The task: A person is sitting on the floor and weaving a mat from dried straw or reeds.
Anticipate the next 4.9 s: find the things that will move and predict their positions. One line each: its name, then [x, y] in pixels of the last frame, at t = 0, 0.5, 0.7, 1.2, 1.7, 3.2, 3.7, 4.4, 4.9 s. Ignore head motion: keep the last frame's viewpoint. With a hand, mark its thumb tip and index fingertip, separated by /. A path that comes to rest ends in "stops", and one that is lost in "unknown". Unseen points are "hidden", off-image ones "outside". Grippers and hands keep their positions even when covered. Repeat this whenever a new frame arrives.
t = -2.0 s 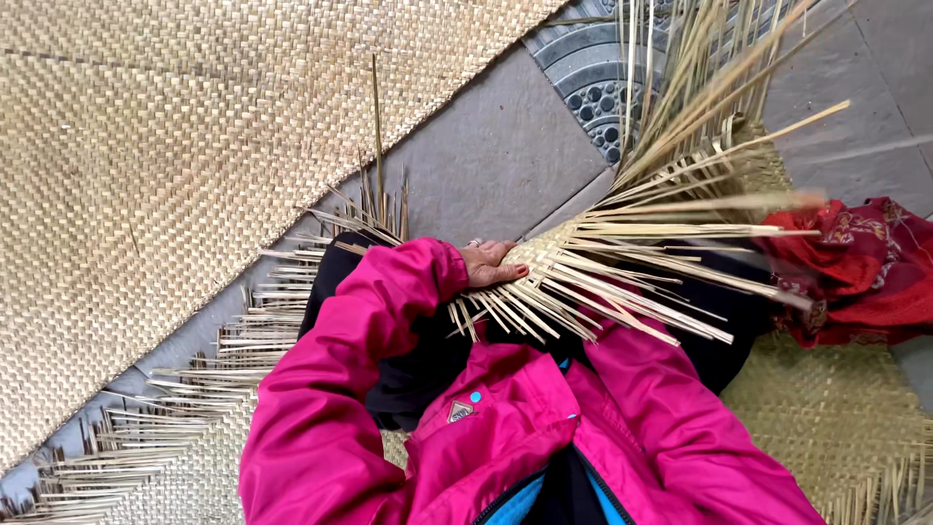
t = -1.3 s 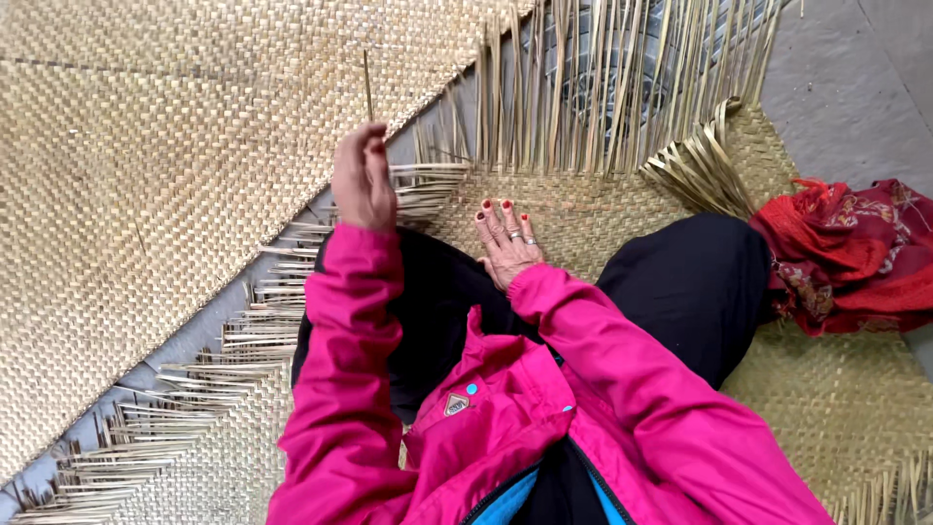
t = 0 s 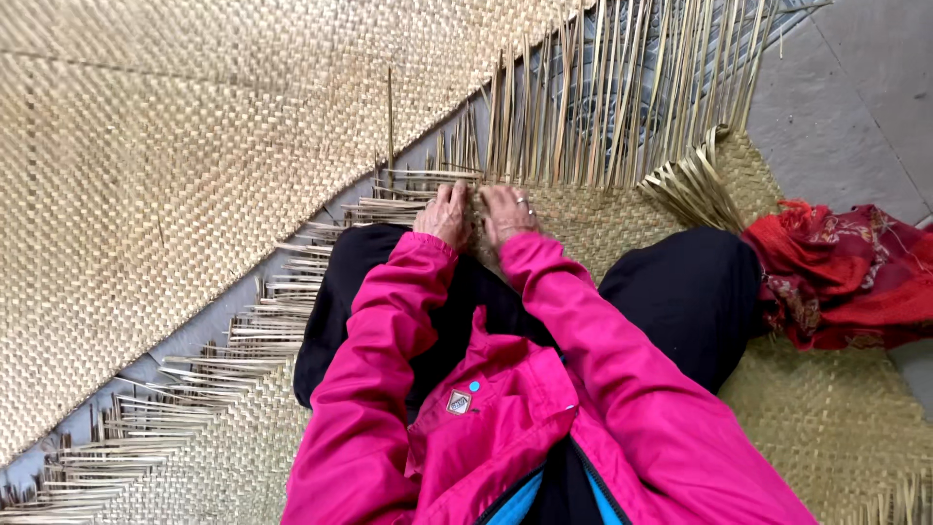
partly woven reed mat: [569, 230] [569, 230] [569, 230] [569, 230] [496, 237] [489, 232] [486, 235] stops
left hand: [466, 225]/[463, 190] [461, 211]/[460, 187] [465, 210]/[463, 193] [460, 193]/[465, 170] [449, 188]/[452, 191] stops
right hand: [483, 219]/[482, 195] [476, 202]/[482, 192] [481, 218]/[484, 194] [490, 195]/[496, 177] [482, 170]/[484, 151] [468, 173]/[481, 179] [475, 165]/[478, 167] [471, 155]/[472, 161] [464, 174]/[464, 172]

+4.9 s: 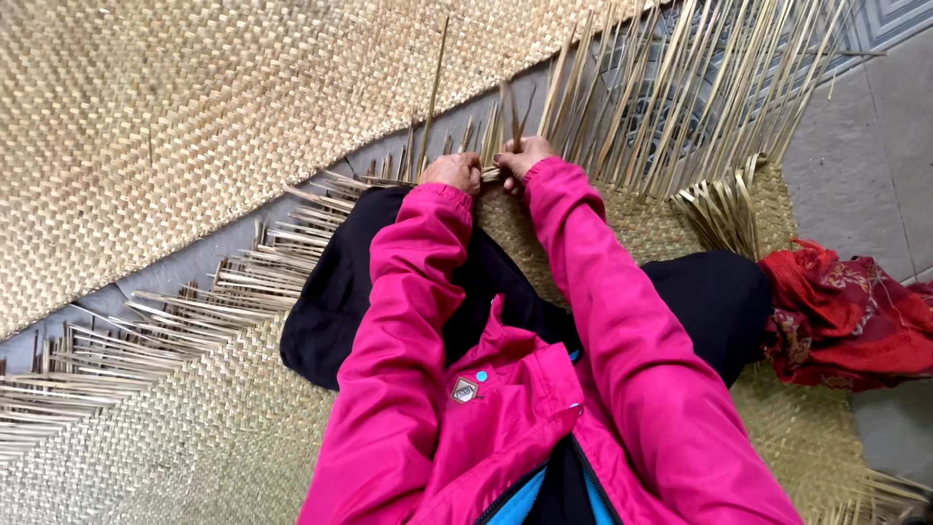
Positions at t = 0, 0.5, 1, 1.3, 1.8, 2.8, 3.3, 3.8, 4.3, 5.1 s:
partly woven reed mat: [513, 233] [515, 219] [609, 244] [608, 253] stops
red patterned scarf: [848, 318] [848, 318] [848, 318] [848, 318] [848, 318] [848, 318] [865, 372] [834, 388] [870, 385] outside
left hand: [475, 170]/[481, 176] [474, 163]/[478, 168] [462, 160]/[463, 151] [545, 204]/[554, 164] [569, 219]/[579, 182] [578, 333]/[593, 297] [648, 296]/[701, 254] [702, 276]/[758, 263] [728, 268]/[743, 252] [508, 185]/[510, 144]
right hand: [499, 161]/[498, 158] [529, 111]/[552, 85] [493, 245]/[500, 203] [570, 220]/[582, 191] [627, 214]/[642, 200] [831, 336]/[843, 325] [780, 403]/[850, 410] [760, 396]/[800, 381] [921, 424]/outside [807, 241]/[853, 225]

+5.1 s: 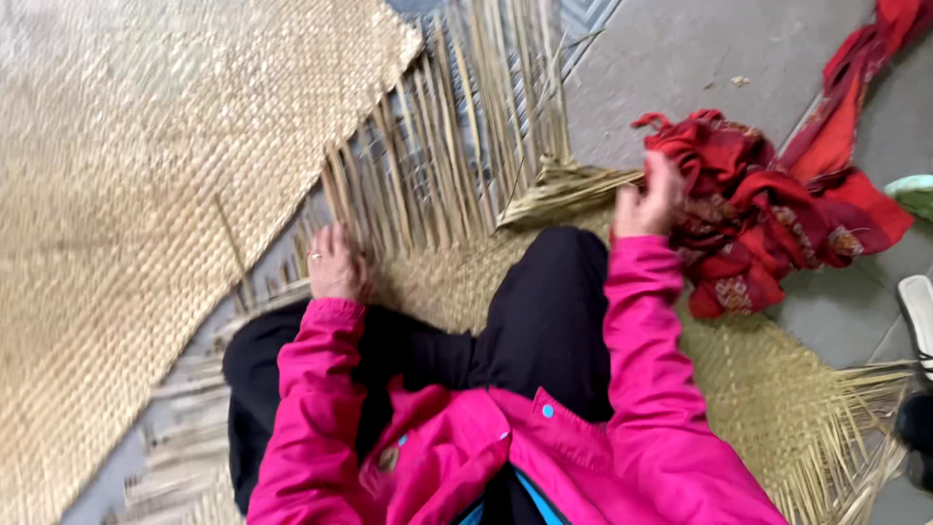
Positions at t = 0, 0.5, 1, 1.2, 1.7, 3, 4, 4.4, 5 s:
partly woven reed mat: [445, 277] [445, 277] [445, 277] [414, 250] [413, 250] [469, 232] stops
red patterned scarf: [765, 204] [718, 176] stops
left hand: [360, 250]/[343, 218] [365, 237]/[354, 223] [366, 223]/[358, 220] [356, 221]/[351, 219] [370, 222]/[361, 228] [373, 229]/[364, 238] [373, 218]/[367, 214] [379, 218]/[372, 213] [386, 198]/[377, 196]
right hand: [618, 184]/[638, 158] [507, 201]/[505, 191] [503, 199]/[508, 194] [477, 236]/[475, 230] [440, 249]/[439, 244] [503, 169]/[497, 174] [501, 173]/[498, 176] [499, 180]/[493, 189] [483, 189]/[490, 193]

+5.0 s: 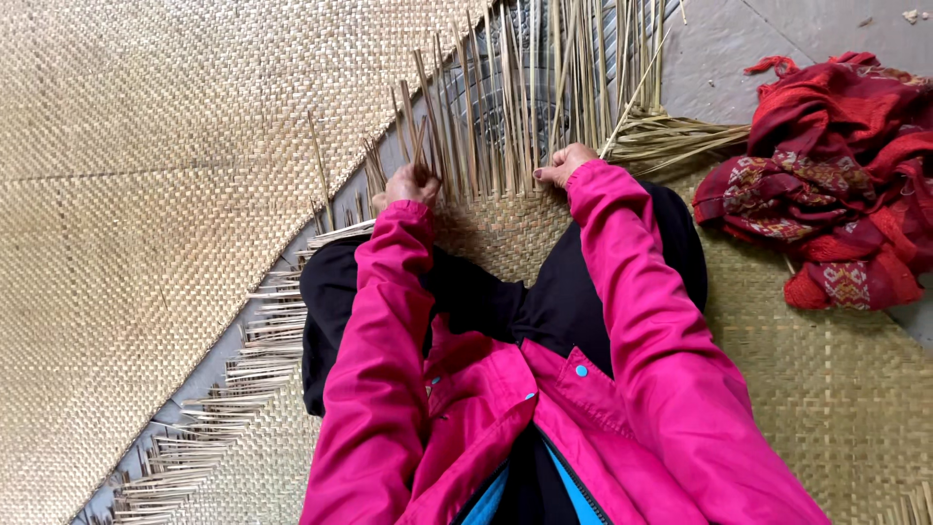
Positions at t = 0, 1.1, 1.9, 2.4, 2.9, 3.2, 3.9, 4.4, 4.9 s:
left hand: [437, 184]/[431, 181] [444, 200]/[434, 198] [457, 192]/[452, 193] [455, 195]/[444, 194] [461, 179]/[455, 181] [471, 182]/[462, 194] [479, 189]/[472, 189] [484, 185]/[481, 183] [497, 188]/[482, 188]
right hand: [539, 177]/[546, 182] [538, 175]/[542, 179] [536, 171]/[530, 173] [525, 174]/[527, 181] [533, 173]/[535, 177] [536, 168]/[537, 163] [518, 174]/[515, 180] [513, 167]/[518, 170] [517, 165]/[520, 169]

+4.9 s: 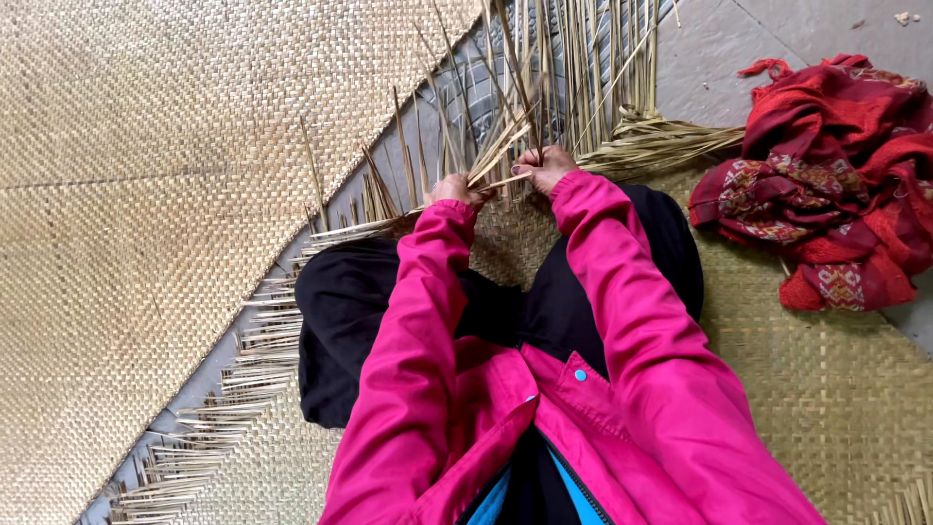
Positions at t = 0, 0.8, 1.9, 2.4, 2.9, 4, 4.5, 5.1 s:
partly woven reed mat: [507, 236] [511, 235] [517, 239] [522, 241] [528, 243] [504, 248] [486, 247] [482, 256]
left hand: [495, 194]/[479, 194] [501, 196]/[486, 181] [514, 198]/[500, 191] [525, 201]/[513, 199] [525, 204]/[525, 186] [409, 197]/[440, 197] [356, 194]/[384, 187] [413, 205]/[416, 200]
right hand: [514, 170]/[517, 174] [517, 165]/[515, 169] [529, 175]/[526, 176] [526, 170]/[522, 165] [533, 165]/[524, 174] [619, 100]/[654, 45] [535, 246]/[537, 203] [533, 225]/[535, 197]

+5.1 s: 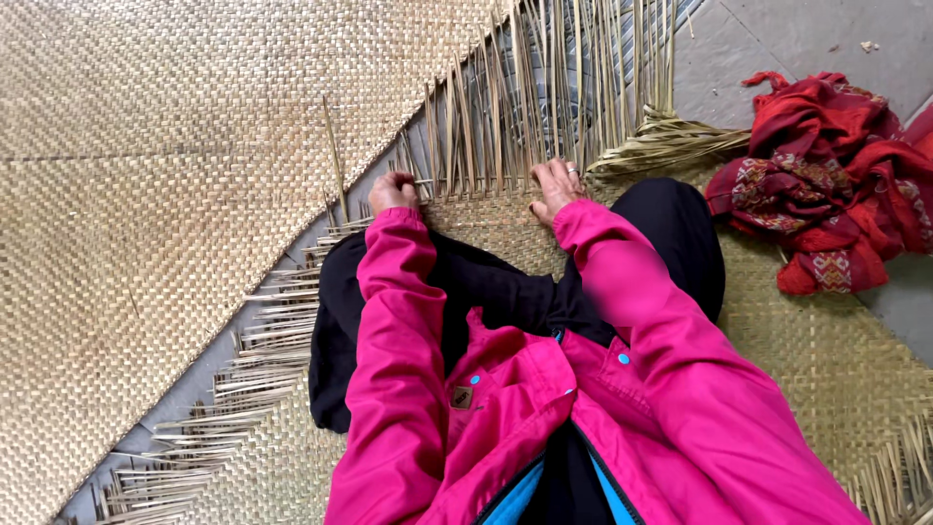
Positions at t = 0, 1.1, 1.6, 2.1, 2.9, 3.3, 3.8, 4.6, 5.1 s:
partly woven reed mat: [488, 230] [520, 205] [520, 205] [520, 205] [533, 194] [546, 187] [541, 198] [622, 184] [625, 179]
left hand: [409, 185]/[413, 181] [438, 193]/[427, 180] [428, 198]/[425, 176] [434, 190]/[427, 172] [439, 186]/[432, 193] [436, 189]/[431, 182] [438, 194]/[432, 186] stops
right hand: [532, 206]/[534, 179] [481, 230]/[477, 184] [581, 186]/[582, 173] [595, 169]/[592, 168] [595, 178]/[591, 180] [588, 190]/[585, 196] [518, 267]/[495, 256] [573, 150]/[568, 150] [574, 157]/[569, 157]

